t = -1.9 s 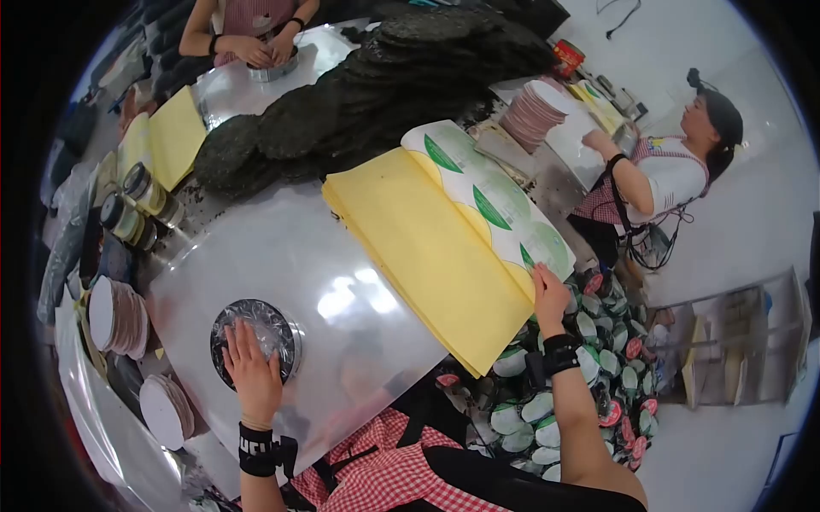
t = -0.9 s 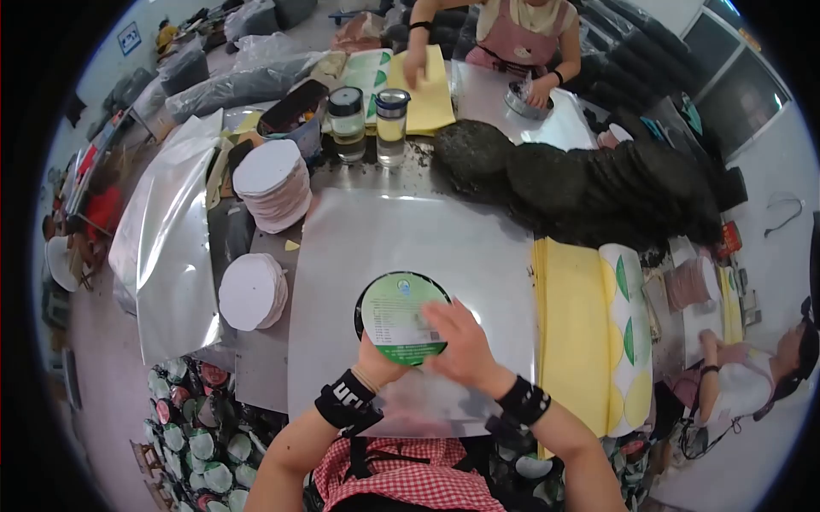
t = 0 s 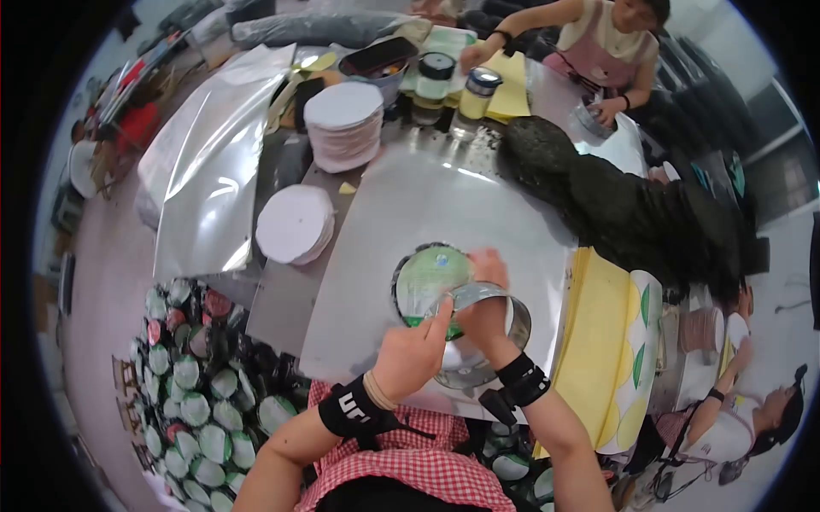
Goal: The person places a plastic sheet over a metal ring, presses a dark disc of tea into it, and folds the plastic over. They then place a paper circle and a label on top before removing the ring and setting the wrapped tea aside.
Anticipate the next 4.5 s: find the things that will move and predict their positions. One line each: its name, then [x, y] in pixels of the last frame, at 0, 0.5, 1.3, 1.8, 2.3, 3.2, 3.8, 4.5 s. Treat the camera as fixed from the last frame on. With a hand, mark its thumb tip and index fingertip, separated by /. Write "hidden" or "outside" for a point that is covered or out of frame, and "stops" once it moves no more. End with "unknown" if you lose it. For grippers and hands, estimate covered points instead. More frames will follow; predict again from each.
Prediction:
metal ring: [479, 335] [440, 324] [392, 358] [469, 285] stops
clear plastic sheet: [436, 269] [452, 284] [463, 287] [465, 274] [465, 274] [456, 278] [453, 285] [465, 285]
white paper circle: [292, 223] [292, 223] [292, 223] [294, 221] [428, 244] hidden hidden hidden
dark tea disc: hidden [610, 192] [610, 192] [610, 192] [609, 186] [453, 282] [453, 284] [461, 283]
left hand: [435, 337]/[447, 298] [331, 368]/[326, 360] [343, 341]/[345, 336] [303, 253]/[296, 224] [404, 289]/[417, 275] [422, 311]/[449, 250] [403, 383]/[405, 364] [461, 349]/[447, 312]
right hand: [437, 302]/[445, 267] [450, 370]/[464, 337] [411, 407]/[420, 386] [472, 445]/[470, 434] [621, 213]/[616, 222] [457, 287]/[467, 258] [445, 321]/[468, 262] [552, 356]/[557, 351]

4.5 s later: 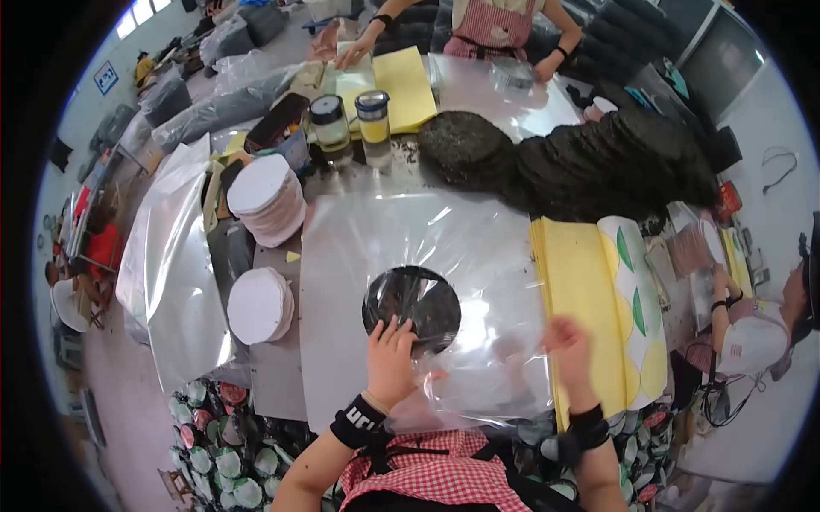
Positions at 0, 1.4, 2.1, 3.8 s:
round green label: [647, 308] [647, 308] [647, 308] [421, 326]
left hand: [440, 369]/[413, 340] [424, 319]/[415, 300] [449, 349]/[436, 304] [437, 351]/[444, 318]
right hand: [534, 343]/[539, 336] [416, 311]/[419, 304] [451, 313]/[448, 305] [431, 368]/[444, 309]

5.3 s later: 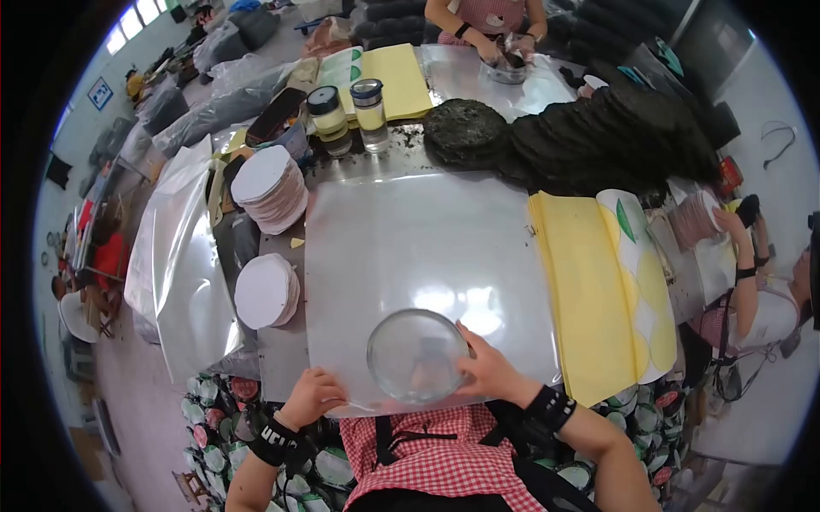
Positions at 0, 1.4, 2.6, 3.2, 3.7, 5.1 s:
metal ring: [418, 355] [417, 284] stops
clear plastic sheet: [429, 292] [418, 264] [421, 281] [418, 284] stops
white paper circle: [264, 291] [413, 261] hidden hidden hidden hidden
dark tea disc: [464, 125] [461, 122] [420, 279] [419, 280] [418, 280] [417, 287]
left hand: [341, 409]/[340, 402] [401, 314]/[410, 297] [412, 301]/[402, 250] [402, 435]/[409, 418] [434, 345]/[412, 296] [412, 297]/[390, 274]
right hand: [452, 397]/[451, 365] [488, 145]/[492, 133] [428, 271]/[431, 249] [432, 313]/[428, 253] [478, 377]/[474, 347] [426, 279]/[404, 279]

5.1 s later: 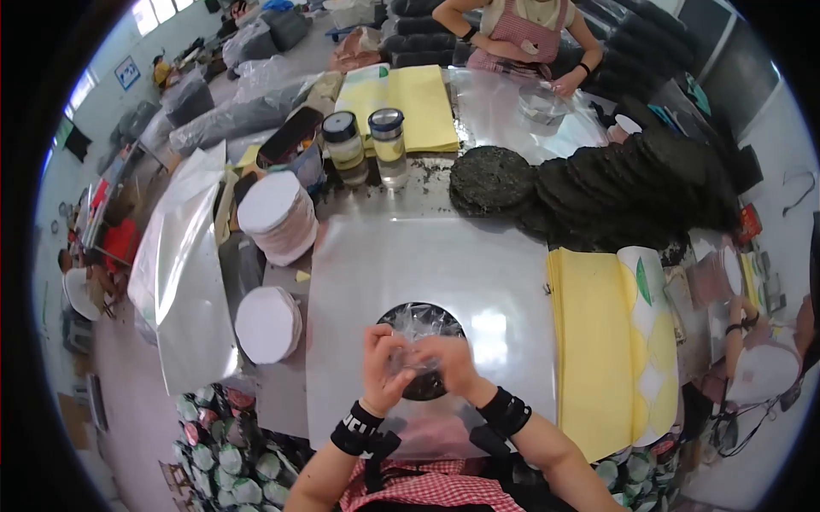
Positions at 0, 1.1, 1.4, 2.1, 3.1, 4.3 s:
metal ring: [422, 349] [422, 349] [422, 349] [422, 349] [426, 368] [394, 438]
round green label: [650, 278] [648, 276] [647, 276] [436, 352] [414, 355] hidden
right hand: [431, 351]/[408, 345] [634, 289]/[641, 284] [635, 289]/[637, 290] [457, 388]/[468, 361] [397, 387]/[381, 344] [436, 473]/[446, 455]

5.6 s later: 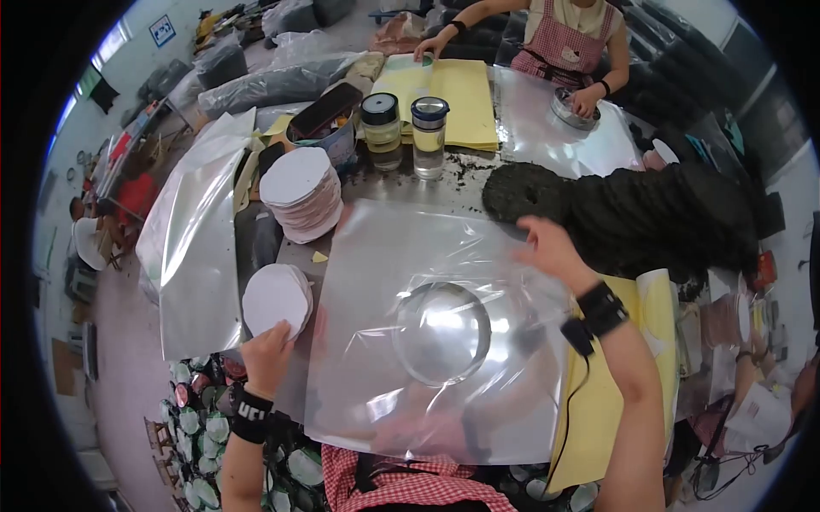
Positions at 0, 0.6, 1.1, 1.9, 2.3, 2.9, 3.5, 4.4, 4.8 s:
white paper circle: [275, 302] [272, 313] [442, 337] hidden hidden hidden hidden hidden hidden
dark tea disc: [524, 193] [524, 193] [527, 177] [441, 326] [441, 329] [440, 328] [437, 338] [446, 350] [442, 347]
left hand: [287, 341]/[286, 328] [257, 341]/[257, 326] [425, 372]/[435, 362] [428, 333]/[432, 297] [423, 394]/[426, 354] [444, 404]/[430, 343] [438, 367]/[427, 342] [439, 358]/[430, 332] [447, 372]/[456, 332]
right hand: [514, 259]/[519, 228] [528, 327]/[531, 303] [545, 214]/[542, 190] [446, 322]/[455, 311] [444, 359]/[455, 304] [440, 351]/[448, 327] [467, 351]/[526, 307] [480, 322]/[475, 311] [455, 372]/[441, 354]

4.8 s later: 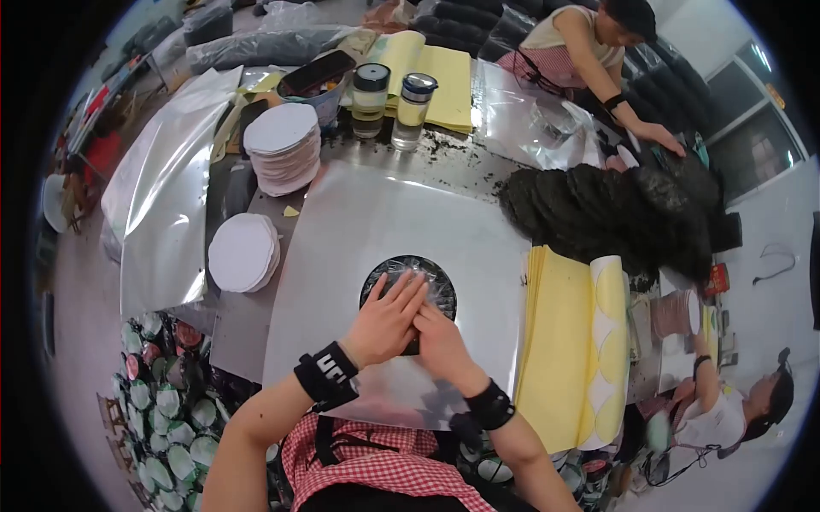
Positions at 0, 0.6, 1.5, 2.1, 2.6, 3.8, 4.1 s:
metal ring: [407, 305] [407, 305] [407, 305] [407, 305] [407, 305] [420, 357] [378, 339]
clear plastic sheet: [407, 301] [409, 304] [409, 304] [409, 304] [409, 304] [344, 322] hidden
dark tea disc: [407, 305] [409, 304] [409, 304] [409, 304] [409, 304] [344, 322] hidden
round green label: hidden hidden [616, 415] [614, 414] [458, 317] [344, 321] hidden
yellow label backing sheet: [606, 348] [599, 350] [558, 352] stops
right hand: [420, 328]/[407, 309] [541, 356]/[536, 364] [597, 422]/[604, 418] [614, 425]/[611, 426] [437, 365]/[457, 319] [383, 324]/[383, 303] [394, 363]/[400, 335]

